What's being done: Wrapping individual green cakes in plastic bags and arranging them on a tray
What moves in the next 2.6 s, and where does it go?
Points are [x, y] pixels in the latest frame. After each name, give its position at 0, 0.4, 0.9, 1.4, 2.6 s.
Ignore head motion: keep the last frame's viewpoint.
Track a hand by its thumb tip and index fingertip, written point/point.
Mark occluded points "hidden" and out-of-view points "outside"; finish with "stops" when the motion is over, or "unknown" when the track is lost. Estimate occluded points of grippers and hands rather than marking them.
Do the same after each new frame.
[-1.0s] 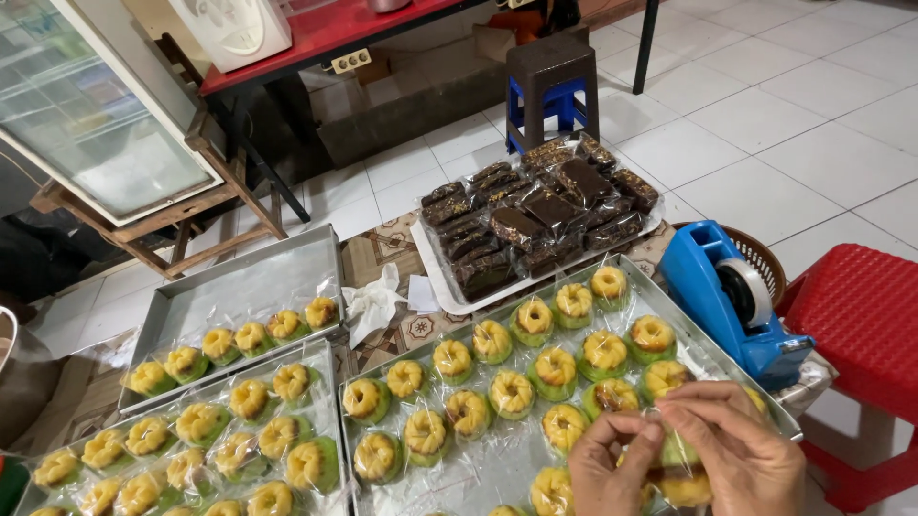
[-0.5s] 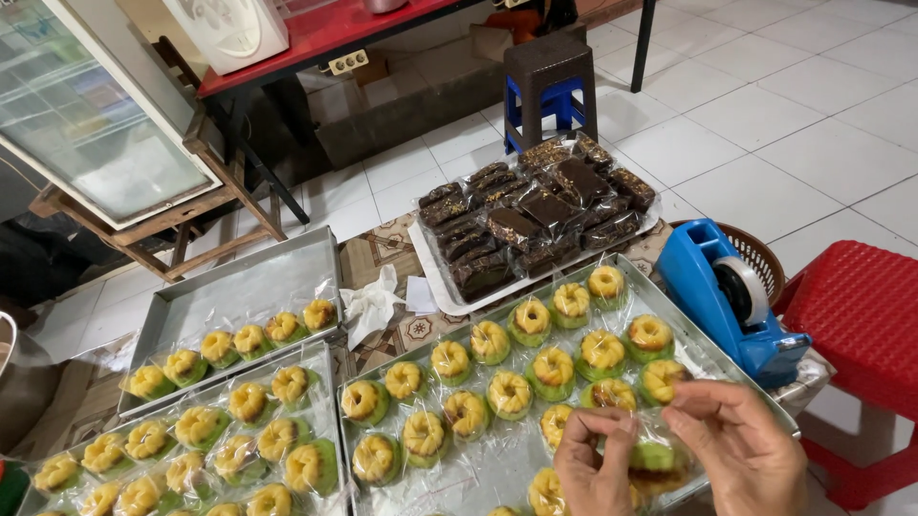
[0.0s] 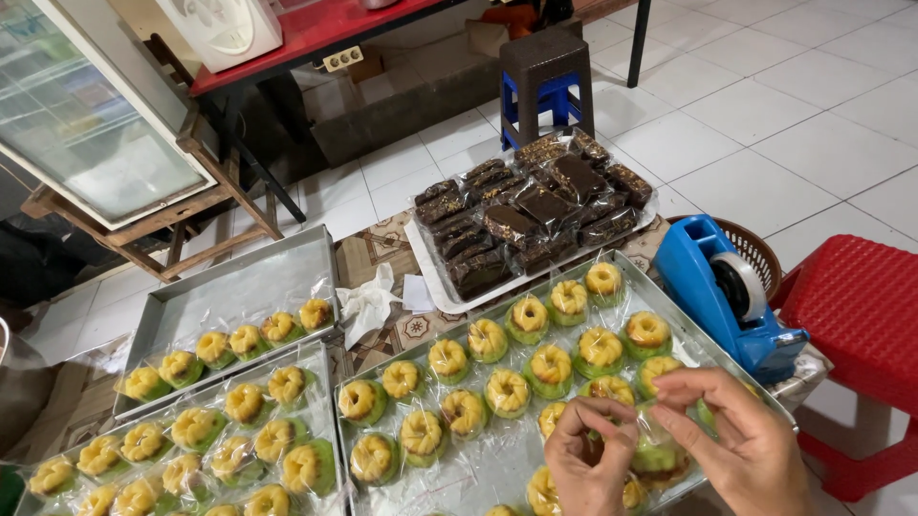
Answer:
green and yellow cake in clear plastic bag: [656, 454] [657, 441] [673, 462] [656, 435] [617, 426]
left hand: [629, 424]/[616, 441] [643, 441]/[620, 435] [654, 443]/[640, 428] [664, 454]/[622, 411] [626, 435]/[605, 382]
right hand: [659, 423]/[655, 389] [660, 430]/[657, 395] [666, 432]/[656, 392] [663, 438]/[647, 383] [626, 370]/[630, 334]

